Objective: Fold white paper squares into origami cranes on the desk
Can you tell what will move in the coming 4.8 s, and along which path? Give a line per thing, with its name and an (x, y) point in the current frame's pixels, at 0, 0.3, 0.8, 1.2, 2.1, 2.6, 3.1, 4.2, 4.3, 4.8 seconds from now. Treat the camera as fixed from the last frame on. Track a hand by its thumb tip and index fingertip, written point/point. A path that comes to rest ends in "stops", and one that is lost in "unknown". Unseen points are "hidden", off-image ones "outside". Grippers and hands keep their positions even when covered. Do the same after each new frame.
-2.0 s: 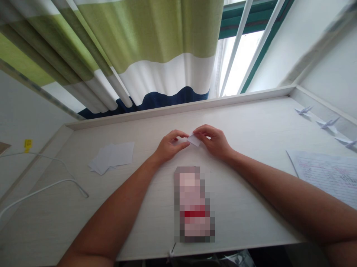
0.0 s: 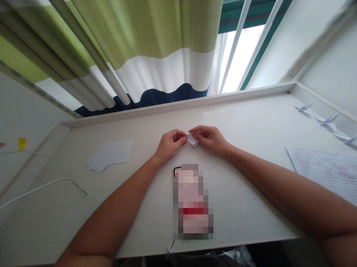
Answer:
right hand: (191, 136)/(188, 134) (192, 136)/(190, 137) (192, 134)/(191, 134) (192, 135)/(190, 138) (192, 135)/(192, 133) (193, 134)/(193, 131) (193, 131)/(194, 132) (193, 130)/(193, 129) (193, 130)/(193, 129) (191, 132)/(191, 133)

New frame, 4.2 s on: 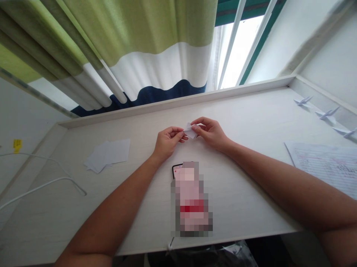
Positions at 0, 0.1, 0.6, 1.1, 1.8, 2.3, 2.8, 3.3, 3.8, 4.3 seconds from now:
right hand: (191, 127)/(191, 126) (191, 127)/(191, 127) (189, 129)/(189, 131) (188, 134)/(189, 135) (189, 134)/(189, 135) (190, 130)/(191, 134) (190, 128)/(191, 132) (189, 130)/(189, 132) (190, 128)/(190, 127) (192, 125)/(193, 130)

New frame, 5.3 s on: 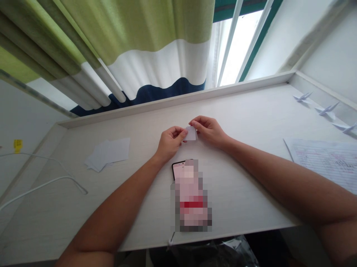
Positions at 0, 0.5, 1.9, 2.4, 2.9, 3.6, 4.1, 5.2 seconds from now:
small folded white origami paper: (190, 133) (188, 131) (188, 136) (190, 135) (189, 136) (189, 128) stops
left hand: (191, 130)/(186, 134) (187, 130)/(184, 131) (188, 130)/(182, 136) (186, 131)/(184, 136) (185, 130)/(184, 138) (183, 127)/(181, 131) (189, 130)/(178, 129) (193, 133)/(182, 132)
right hand: (190, 124)/(191, 128) (188, 130)/(191, 135) (187, 132)/(194, 138) (188, 131)/(194, 137) (188, 132)/(194, 137) (191, 123)/(192, 131) (191, 122)/(192, 129) (187, 132)/(194, 130)

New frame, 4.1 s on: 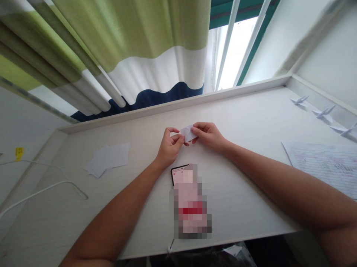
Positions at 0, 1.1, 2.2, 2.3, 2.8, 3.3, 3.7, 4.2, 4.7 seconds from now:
left hand: (187, 136)/(177, 134) (191, 138)/(181, 137) (194, 142)/(182, 141) (194, 143)/(183, 141) (190, 144)/(190, 142) (192, 137)/(184, 138) (192, 139)/(178, 136) (192, 139)/(183, 135) (190, 136)/(179, 133)
right hand: (189, 128)/(190, 134) (185, 137)/(193, 135) (187, 132)/(190, 136) (187, 133)/(191, 135) (188, 133)/(191, 129) stops

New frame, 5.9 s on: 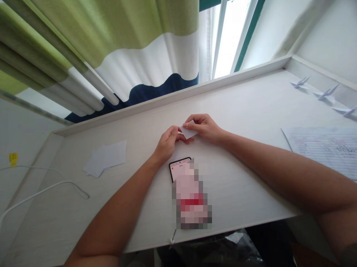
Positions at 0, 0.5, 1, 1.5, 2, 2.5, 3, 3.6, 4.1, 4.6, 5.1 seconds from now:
small folded white origami paper: (189, 131) (189, 130) (189, 130) (181, 127) (177, 126) (176, 127) (177, 126) (177, 127) (180, 129) stops
left hand: (181, 126)/(183, 135) (191, 135)/(191, 144) (190, 134)/(190, 145) (181, 127)/(183, 139) (181, 127)/(183, 128) (180, 127)/(182, 128) (181, 127)/(182, 128) (182, 129)/(182, 131) (186, 132)/(187, 131) (188, 136)/(186, 130) (189, 137)/(188, 134)
right hand: (183, 125)/(185, 129) (183, 124)/(186, 127) (183, 125)/(185, 128) (189, 122)/(185, 116) (184, 131)/(178, 130) (181, 132)/(179, 132) (183, 131)/(181, 131) (179, 130)/(182, 130) (181, 128)/(185, 128) stops

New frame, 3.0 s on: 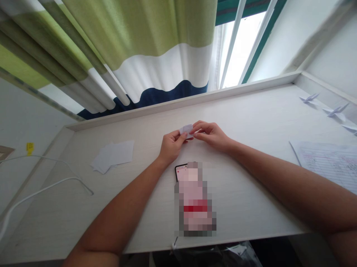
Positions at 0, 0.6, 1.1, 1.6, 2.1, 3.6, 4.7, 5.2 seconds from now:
left hand: (190, 132)/(191, 133) (191, 134)/(190, 135) (196, 137)/(195, 136) (197, 141)/(194, 135) (198, 142)/(196, 139) (195, 134)/(195, 138) (196, 135)/(194, 141) (196, 136)/(193, 143)
right hand: (192, 136)/(190, 135) (189, 134)/(190, 135) (190, 132)/(194, 132) (191, 133)/(194, 132) stops

